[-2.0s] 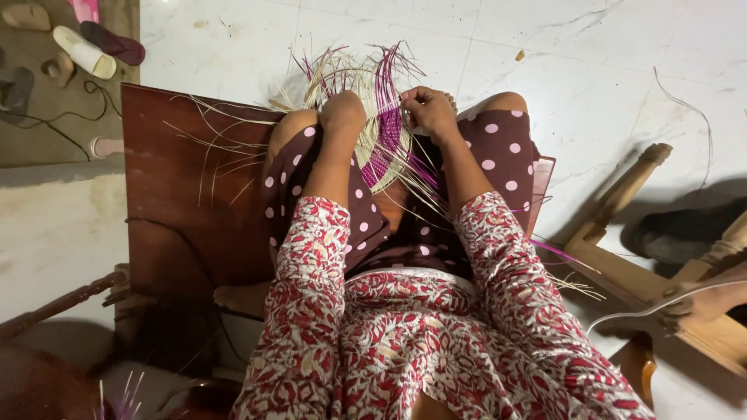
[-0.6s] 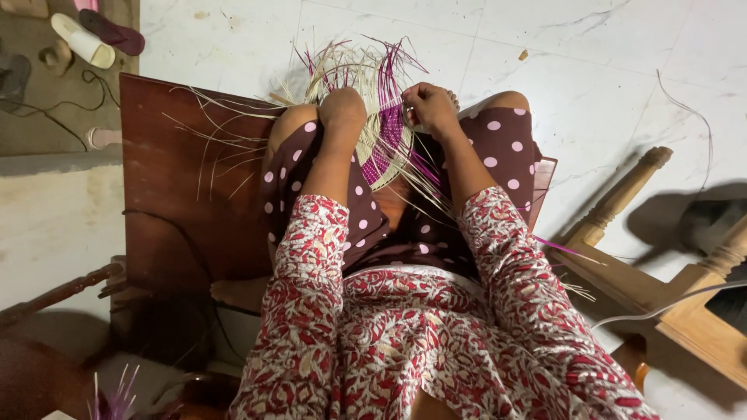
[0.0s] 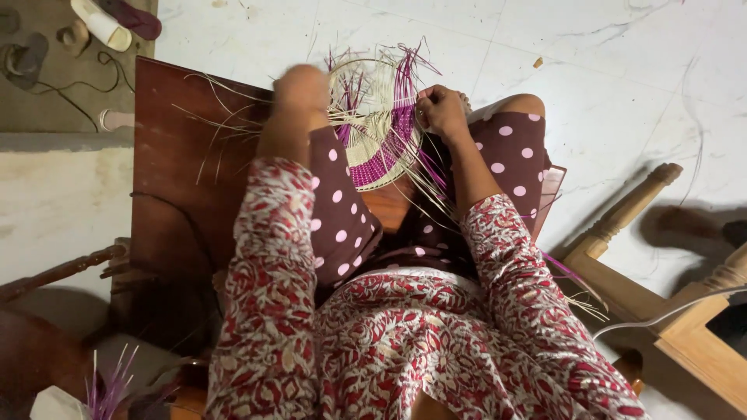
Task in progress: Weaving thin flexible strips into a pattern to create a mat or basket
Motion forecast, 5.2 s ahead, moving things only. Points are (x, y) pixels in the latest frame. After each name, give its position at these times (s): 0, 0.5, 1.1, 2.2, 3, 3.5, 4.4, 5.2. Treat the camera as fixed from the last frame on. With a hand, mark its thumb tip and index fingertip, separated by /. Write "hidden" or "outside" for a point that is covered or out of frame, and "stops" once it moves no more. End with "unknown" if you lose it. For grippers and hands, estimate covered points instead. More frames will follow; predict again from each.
cream and purple woven basket: (373, 131) (377, 136) (387, 133) (393, 132) (390, 129) (392, 128) (397, 140) (389, 135)
thin cream weaving strip: hidden (243, 145) (256, 154) (395, 109) (393, 109) (393, 111) hidden hidden
left hand: (323, 87)/(314, 103) (281, 152)/(275, 161) (280, 128)/(281, 138) (385, 85)/(381, 88) (371, 118)/(370, 108) (371, 119)/(368, 108) (371, 109)/(372, 101) (365, 108)/(362, 105)
right hand: (419, 98)/(418, 102) (421, 107)/(420, 108) (419, 105)/(419, 105) (421, 102)/(423, 107) (420, 101)/(420, 105) (424, 99)/(422, 96) (371, 115)/(383, 121) (372, 100)/(378, 106)

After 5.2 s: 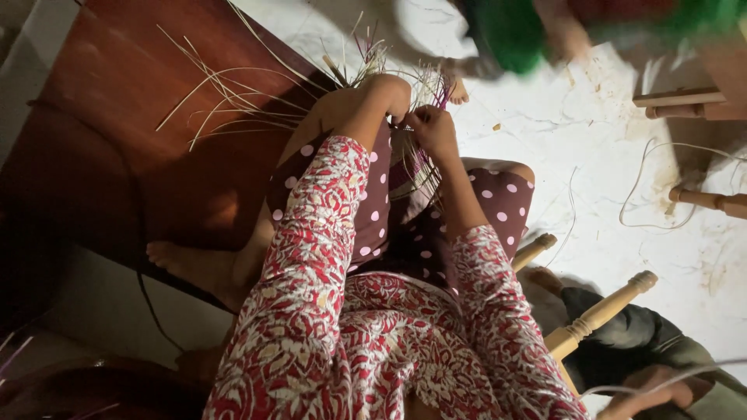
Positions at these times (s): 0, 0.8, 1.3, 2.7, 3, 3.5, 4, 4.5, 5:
right hand: (408, 116)/(409, 122) (419, 103)/(414, 109) (407, 117)/(408, 128) (400, 125)/(410, 143) (421, 104)/(420, 110) (410, 117)/(405, 126) (422, 109)/(419, 118) (409, 121)/(408, 133) (423, 112)/(418, 122)

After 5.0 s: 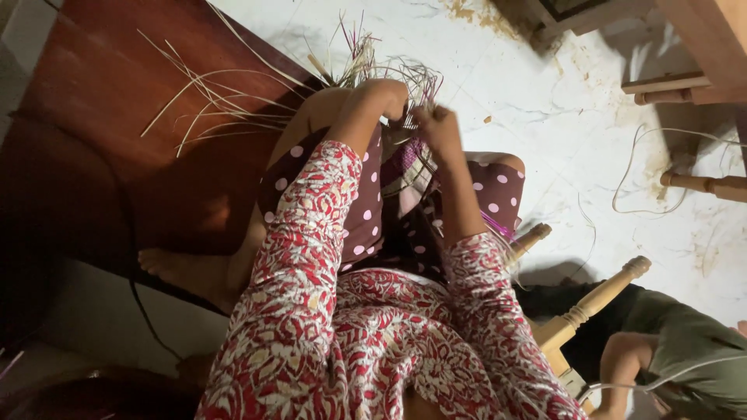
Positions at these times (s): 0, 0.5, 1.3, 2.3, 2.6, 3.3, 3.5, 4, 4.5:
cream and purple woven basket: (404, 154) (405, 156) (392, 142) (406, 156) (393, 152) (399, 155) (410, 152) (405, 157) (405, 155)
left hand: (389, 116)/(389, 110) (400, 113)/(397, 105) (398, 125)/(396, 117) (394, 121)/(393, 119) (400, 128)/(395, 123) (404, 128)/(399, 121) (404, 123)/(398, 109) (402, 124)/(402, 115) (403, 128)/(401, 121)
right hand: (413, 110)/(408, 120) (402, 126)/(405, 134) (409, 120)/(415, 125) (411, 115)/(417, 128) (403, 135)/(407, 134) (408, 125)/(413, 141) (412, 110)/(418, 123) (404, 126)/(408, 135) (405, 120)/(408, 132)

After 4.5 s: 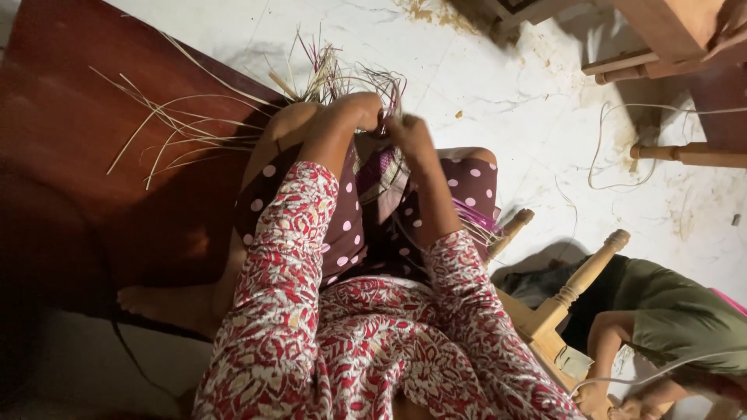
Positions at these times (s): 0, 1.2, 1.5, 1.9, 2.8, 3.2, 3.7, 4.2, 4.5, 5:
cream and purple woven basket: (377, 159) (375, 153) (367, 154) (369, 156) (370, 156) (368, 158) stops
right hand: (371, 125)/(376, 136) (382, 118)/(391, 125) (377, 131)/(390, 137) (374, 139)/(393, 139) (378, 129)/(387, 138) (384, 134)/(395, 141) (384, 127)/(393, 131) (393, 139)/(391, 138) (385, 135)/(388, 141) (391, 131)/(398, 131)

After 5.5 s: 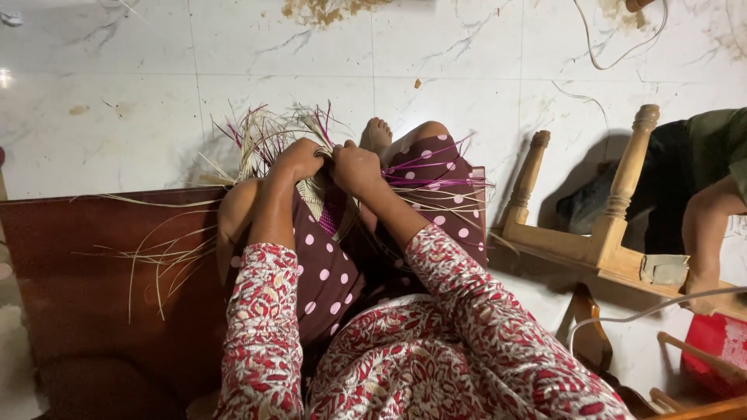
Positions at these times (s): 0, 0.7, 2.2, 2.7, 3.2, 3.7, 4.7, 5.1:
right hand: (339, 166)/(339, 159) (324, 158)/(334, 156) (334, 160)/(339, 160) (340, 159)/(339, 157) (339, 163)/(339, 162) (333, 161)/(337, 159) (343, 154)/(346, 158) (330, 179)/(341, 177)

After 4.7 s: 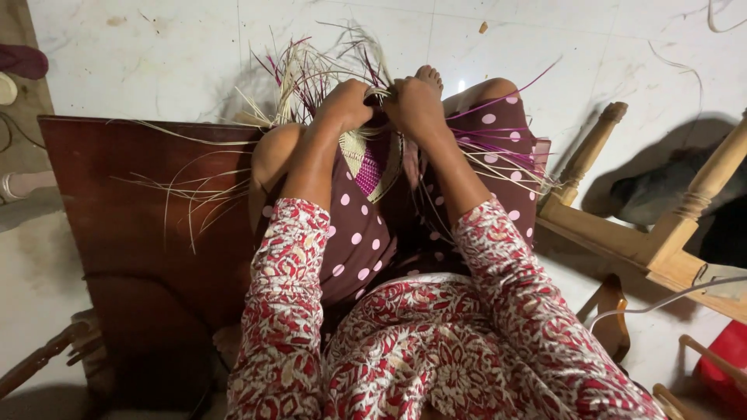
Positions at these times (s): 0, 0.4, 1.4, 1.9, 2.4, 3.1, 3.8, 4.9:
right hand: (393, 104)/(396, 109) (376, 132)/(388, 130) (375, 108)/(386, 108) (382, 106)/(391, 100) (383, 122)/(392, 119) (382, 119)/(398, 106) (387, 119)/(401, 102) (382, 114)/(394, 109)

